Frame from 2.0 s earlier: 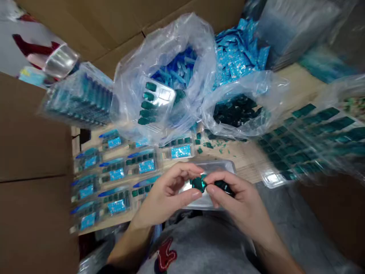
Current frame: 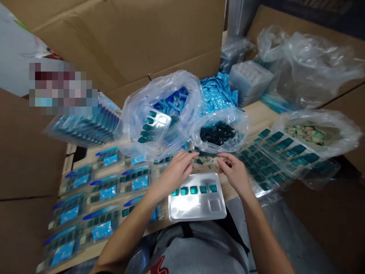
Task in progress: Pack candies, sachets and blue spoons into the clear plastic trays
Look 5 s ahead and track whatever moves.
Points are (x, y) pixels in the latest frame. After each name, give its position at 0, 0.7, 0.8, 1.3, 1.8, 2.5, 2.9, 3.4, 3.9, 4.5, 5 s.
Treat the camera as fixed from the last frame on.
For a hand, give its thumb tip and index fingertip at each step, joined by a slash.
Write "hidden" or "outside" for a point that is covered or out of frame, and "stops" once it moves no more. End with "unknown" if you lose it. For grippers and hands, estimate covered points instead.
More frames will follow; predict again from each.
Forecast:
clear plastic tray: (196, 197) (196, 197) (196, 197) (197, 198) (195, 196) (200, 107) (200, 112) (193, 113) stops
green square candy: (175, 192) (175, 192) (175, 192) (173, 193) (169, 175) hidden hidden (183, 103) stops
handful of green candies: (227, 163) (237, 175) (236, 179) (241, 199) (239, 213) (245, 199) (237, 193) (228, 185) (220, 193) (228, 197) (242, 208)
left hand: (192, 162)/(200, 156) (200, 221)/(197, 219) (195, 218)/(192, 222) (186, 220)/(188, 229) (183, 212)/(198, 201) (187, 110)/(194, 105) (191, 122)/(190, 115) (189, 127)/(193, 125) (212, 186)/(215, 188) (203, 194)/(204, 194) (212, 193)/(211, 193)
right hand: (216, 159)/(217, 157) (231, 162)/(229, 162) (230, 166)/(228, 165) (232, 185)/(228, 179) (232, 192)/(224, 180) (240, 181)/(232, 176) (232, 176)/(224, 173) (238, 171)/(223, 167) (228, 171)/(209, 167) (212, 186)/(208, 183) (226, 197)/(221, 195)

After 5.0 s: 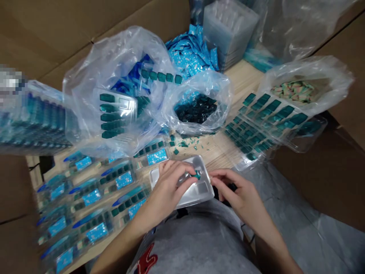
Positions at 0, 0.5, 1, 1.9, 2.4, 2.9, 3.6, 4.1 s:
handful of green candies: (229, 186) (229, 173) hidden hidden hidden hidden hidden hidden
green square candy: hidden hidden (198, 171) (181, 179) (189, 174) (189, 174) (185, 175) (185, 175)
handful of green candies: hidden hidden hidden hidden hidden (184, 113) (196, 120) (176, 154)
left hand: (196, 177)/(196, 177) (197, 169)/(200, 165) (196, 180)/(197, 161) (179, 185)/(180, 182) (186, 178)/(188, 173) (188, 178)/(191, 174) (162, 138)/(167, 130) (163, 164)/(167, 148)
right hand: (211, 178)/(207, 177) (237, 148)/(218, 150) (201, 174)/(195, 161) (215, 159)/(212, 162) (208, 136)/(205, 137) (181, 117)/(179, 110) (184, 112)/(187, 113) (171, 157)/(165, 146)

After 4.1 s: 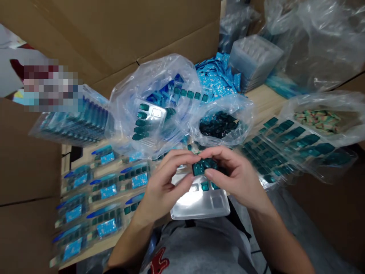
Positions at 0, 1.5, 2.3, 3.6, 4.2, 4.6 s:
handful of green candies: (208, 166) (210, 194) (218, 192) (218, 192) (202, 189) (192, 186)
green square candy: hidden (190, 185) (202, 187) (212, 185) (193, 187) (180, 188)
left hand: (194, 174)/(201, 160) (190, 182)/(194, 178) (194, 184)/(203, 173) (210, 192)/(213, 188) (163, 177)/(169, 172) (183, 195)/(189, 181)
right hand: (202, 169)/(199, 158) (200, 189)/(189, 179) (203, 194)/(201, 179) (211, 190)/(209, 176) (197, 189)/(192, 191) (185, 192)/(179, 167)

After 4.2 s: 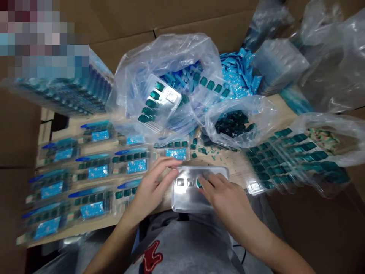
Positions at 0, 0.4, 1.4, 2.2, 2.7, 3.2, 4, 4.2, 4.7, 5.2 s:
handful of green candies: (227, 189) (216, 185) (233, 199) (231, 203) (223, 196) (216, 190) (229, 191) (230, 196) (233, 200) (235, 197)
green square candy: hidden hidden (211, 187) (205, 185) (189, 183) (191, 182) hidden hidden hidden hidden
green square candy: hidden hidden hidden hidden hidden hidden (207, 186) (209, 190) (206, 189) (209, 195)
left hand: (175, 169)/(181, 164) (198, 191)/(208, 178) (201, 190)/(212, 183) (199, 179)/(201, 188) (178, 160)/(191, 156) (192, 170)/(200, 163) (213, 191)/(209, 181) (211, 191)/(206, 189) (197, 190)/(214, 185) (200, 188)/(213, 188)
right hand: (204, 185)/(198, 187) (207, 189)/(200, 162) (215, 190)/(213, 185) (211, 195)/(205, 189) (201, 188)/(188, 185) (212, 166)/(199, 164) (209, 187)/(206, 180) (208, 190)/(204, 189) (212, 187)/(203, 181) (214, 190)/(210, 189)

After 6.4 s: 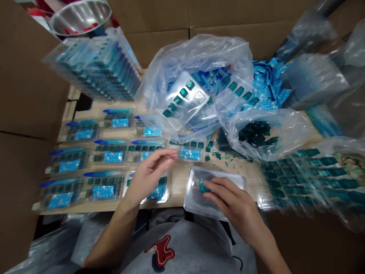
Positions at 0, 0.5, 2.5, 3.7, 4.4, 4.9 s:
clear plastic tray: (214, 193) (214, 193) (184, 107) (199, 114) (192, 114) (192, 114)
green square candy: (241, 192) (241, 192) (206, 81) (195, 94) (192, 95) (192, 95)
green square candy: hidden hidden (193, 87) (190, 100) (186, 103) (186, 103)
handful of green candies: hidden hidden (299, 231) (257, 194) (275, 200) (271, 213)
green square candy: hidden hidden (180, 94) (185, 106) (181, 111) (181, 111)
green square candy: hidden hidden (167, 98) hidden (175, 118) (175, 118)
green square candy: (204, 186) (192, 182) (153, 104) hidden (171, 124) (171, 124)
green square candy: hidden hidden hidden hidden (258, 207) (249, 204)
left hand: (174, 160)/(177, 154) (174, 166)/(180, 163) (170, 123)/(191, 111) (184, 121)/(191, 116) (243, 202)/(246, 201) (237, 206)/(242, 198)
right hand: (208, 192)/(201, 184) (202, 186)/(189, 183) (275, 216)/(271, 206) (260, 198)/(255, 172) (267, 200)/(271, 180) (252, 203)/(248, 192)

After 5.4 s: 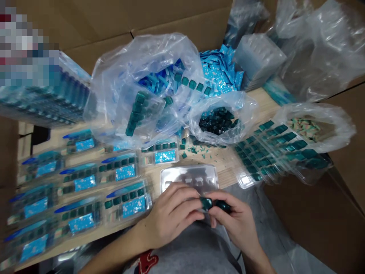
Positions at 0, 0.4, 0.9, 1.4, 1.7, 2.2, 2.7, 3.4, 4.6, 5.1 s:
handful of green candies: (223, 205) (231, 194) (240, 180) (235, 184) hidden hidden hidden hidden hidden hidden
green square candy: (206, 203) (210, 182) stops
green square candy: hidden hidden hidden hidden (222, 185) (208, 189) (197, 182) stops
handful of green candies: hidden hidden hidden hidden hidden hidden hidden (204, 126) (226, 123) (232, 123)
green square candy: hidden hidden hidden hidden hidden hidden hidden hidden (185, 163) (170, 177)
left hand: (198, 212)/(202, 205) (186, 193)/(189, 190) (194, 194)/(193, 192) (197, 172)/(210, 163) (219, 191)/(221, 182) (200, 185)/(213, 183) (166, 174)/(175, 169) (167, 179)/(178, 177) (179, 154)/(189, 156) (168, 172)/(172, 169)
right hand: (210, 203)/(207, 198) (211, 188)/(204, 181) (238, 182)/(234, 166) (235, 187)/(235, 173) (222, 192)/(226, 175) (210, 197)/(211, 183) (204, 189)/(194, 188) (200, 129)/(197, 125) (217, 126)/(222, 119) (222, 116)/(222, 123)

